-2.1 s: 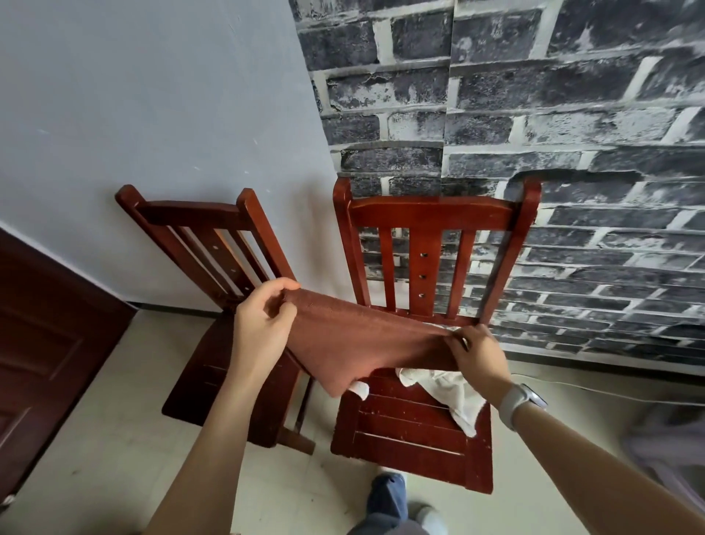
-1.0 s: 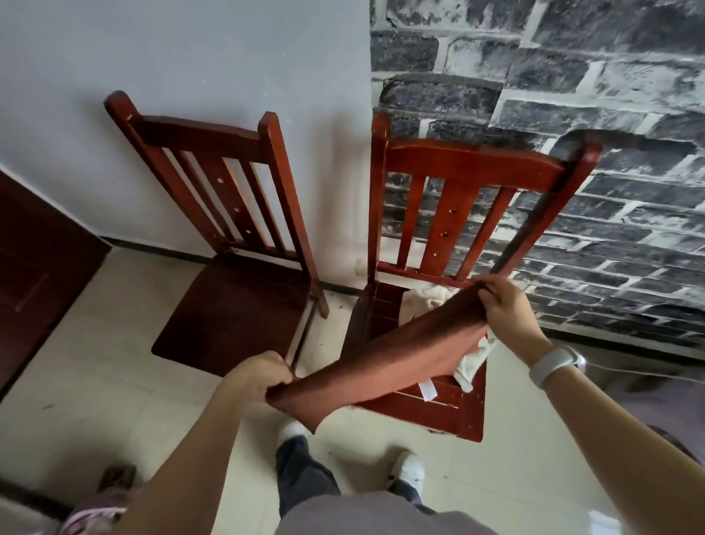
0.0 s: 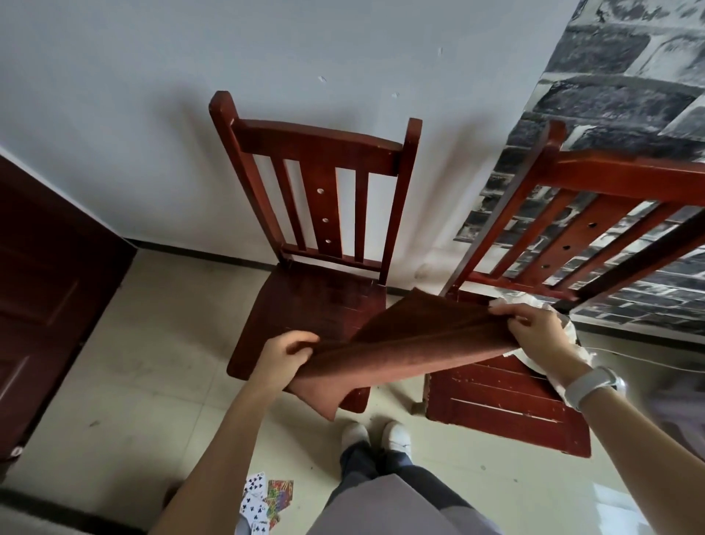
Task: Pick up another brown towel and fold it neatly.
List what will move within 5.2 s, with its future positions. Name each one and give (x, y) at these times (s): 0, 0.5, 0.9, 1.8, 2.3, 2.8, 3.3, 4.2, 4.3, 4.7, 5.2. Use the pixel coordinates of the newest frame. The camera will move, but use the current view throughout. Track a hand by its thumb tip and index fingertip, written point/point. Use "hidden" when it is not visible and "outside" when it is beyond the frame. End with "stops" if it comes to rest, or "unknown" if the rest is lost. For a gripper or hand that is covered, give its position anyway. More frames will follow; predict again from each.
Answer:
brown towel: (399, 349) (399, 335) (389, 346) (338, 305) (317, 329) (313, 318) (313, 318) (315, 321) stops
left hand: (309, 352)/(322, 341) (298, 329)/(299, 304) (294, 332)/(298, 320) (240, 308)/(240, 303) (224, 289)/(227, 297) (264, 272)/(257, 266) (259, 368)/(252, 370) (256, 384)/(258, 386) (257, 384)/(260, 384) (249, 386)/(251, 383) (249, 395)/(250, 390)
right hand: (513, 321)/(487, 311) (507, 310)/(477, 288) (478, 317)/(473, 328) (442, 294)/(434, 291) (406, 293)/(406, 288) (374, 275)/(390, 271) (376, 383)/(380, 383) (371, 396)/(367, 397) (371, 396)/(368, 397) (383, 395)/(377, 395) (383, 402)/(380, 399)

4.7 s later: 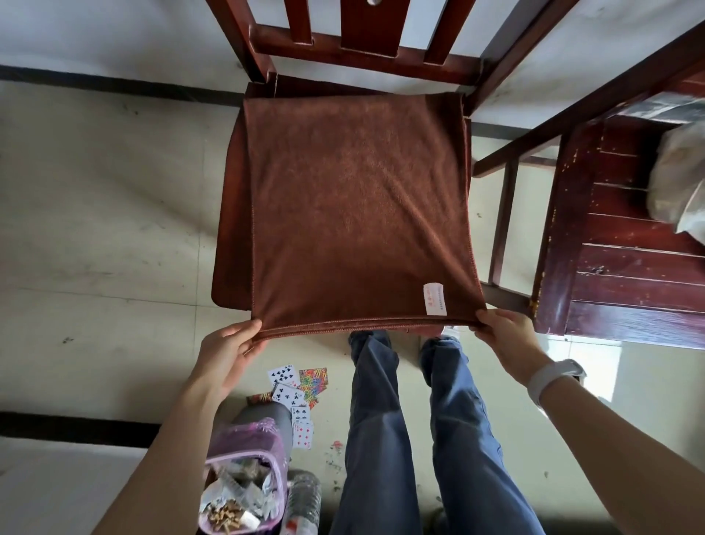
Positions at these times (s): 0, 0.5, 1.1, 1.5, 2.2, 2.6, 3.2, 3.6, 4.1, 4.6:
brown towel: (361, 214) (363, 221) (364, 221) (367, 220) (505, 106) (551, 178) (517, 329) (530, 471) (373, 221) (365, 206)
left hand: (259, 325)/(262, 322) (263, 341)/(263, 335) (265, 343)/(264, 334) (258, 344)/(244, 330) (143, 194)/(118, 137) (1, 113)/outside (53, 269)/(88, 233) (82, 332)/(73, 322) (221, 133)/(226, 125) (244, 94)/(230, 79)
right hand: (478, 314)/(474, 318) (477, 322)/(476, 322) (478, 319)/(478, 317) (485, 315)/(490, 301) outside outside outside outside (537, 88)/(522, 101) (468, 86)/(461, 102)

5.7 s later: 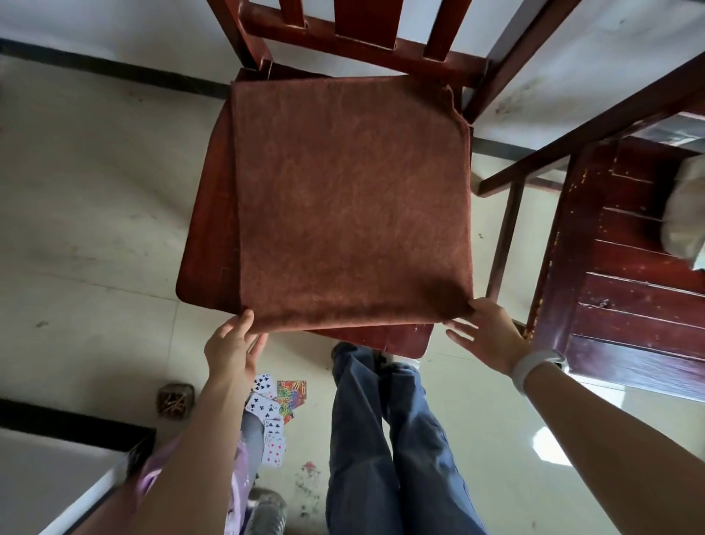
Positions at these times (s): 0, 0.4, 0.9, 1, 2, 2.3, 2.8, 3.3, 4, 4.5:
brown towel: (354, 204) (353, 208) (352, 281) (351, 276) (350, 218) (350, 219) (351, 216) (289, 210) (287, 219) (274, 221)
left hand: (257, 312)/(255, 309) (245, 317)/(243, 314) (226, 394)/(227, 394) (221, 383)/(220, 377) (225, 169)/(233, 180) (237, 223)/(220, 219) (320, 260)/(308, 224) (222, 247)/(247, 247) (244, 262)/(243, 248) (259, 253)/(247, 231)
right hand: (465, 305)/(463, 306) (476, 312)/(475, 302) (478, 391)/(479, 388) (487, 368)/(495, 362) (479, 161)/(473, 159) (464, 203)/(468, 201) (449, 200)/(455, 205) (257, 217)/(258, 217) (265, 157)/(268, 163) (280, 183)/(258, 172)

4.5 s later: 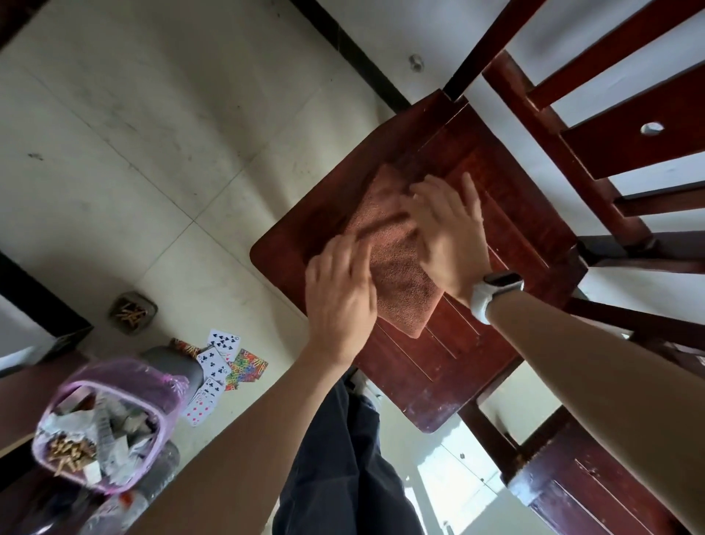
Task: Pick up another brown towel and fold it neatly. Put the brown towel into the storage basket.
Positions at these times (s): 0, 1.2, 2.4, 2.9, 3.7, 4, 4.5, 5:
brown towel: (394, 252) (398, 254) outside outside outside outside outside outside
left hand: (365, 273)/(363, 244) (361, 218)/(351, 222) outside outside outside outside outside outside
right hand: (422, 223)/(407, 198) (437, 260)/(452, 261) outside outside outside outside outside outside

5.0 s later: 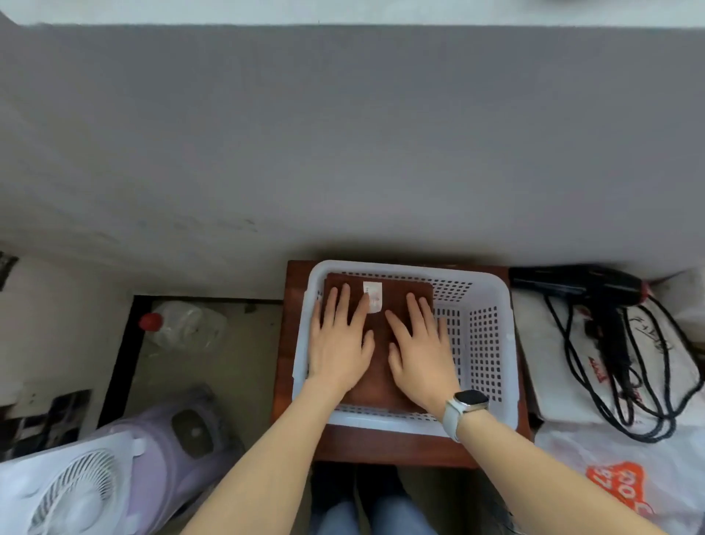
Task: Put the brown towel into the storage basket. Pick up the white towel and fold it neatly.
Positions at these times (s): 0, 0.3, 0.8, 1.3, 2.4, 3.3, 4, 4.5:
left hand: (365, 331)/(360, 303) (269, 374)/(265, 352) outside unknown
right hand: (393, 342)/(390, 316) (338, 365)/(324, 341) outside unknown

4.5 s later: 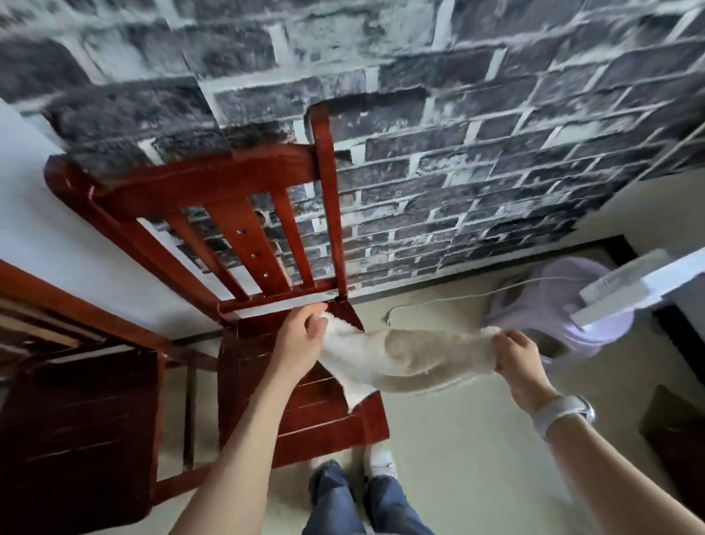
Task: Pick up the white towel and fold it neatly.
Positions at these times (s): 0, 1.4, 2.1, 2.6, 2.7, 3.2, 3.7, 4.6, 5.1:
white towel: (402, 359) (372, 374) (301, 390) (305, 380) stops
left hand: (320, 317)/(327, 304) (282, 358)/(279, 356) (235, 349)/(234, 349) (242, 379)/(238, 378) (247, 409)/(242, 409) (254, 456)/(256, 468) (261, 462)/(262, 464) (252, 454)/(250, 457) (256, 449)/(255, 451)
right hand: (495, 342)/(484, 343) (478, 358)/(476, 358) (358, 326)/(355, 326) (367, 357)/(366, 353) (371, 382)/(374, 381) (375, 424)/(380, 425) (380, 426)/(380, 425) (381, 424)/(382, 431) (380, 424)/(381, 422)

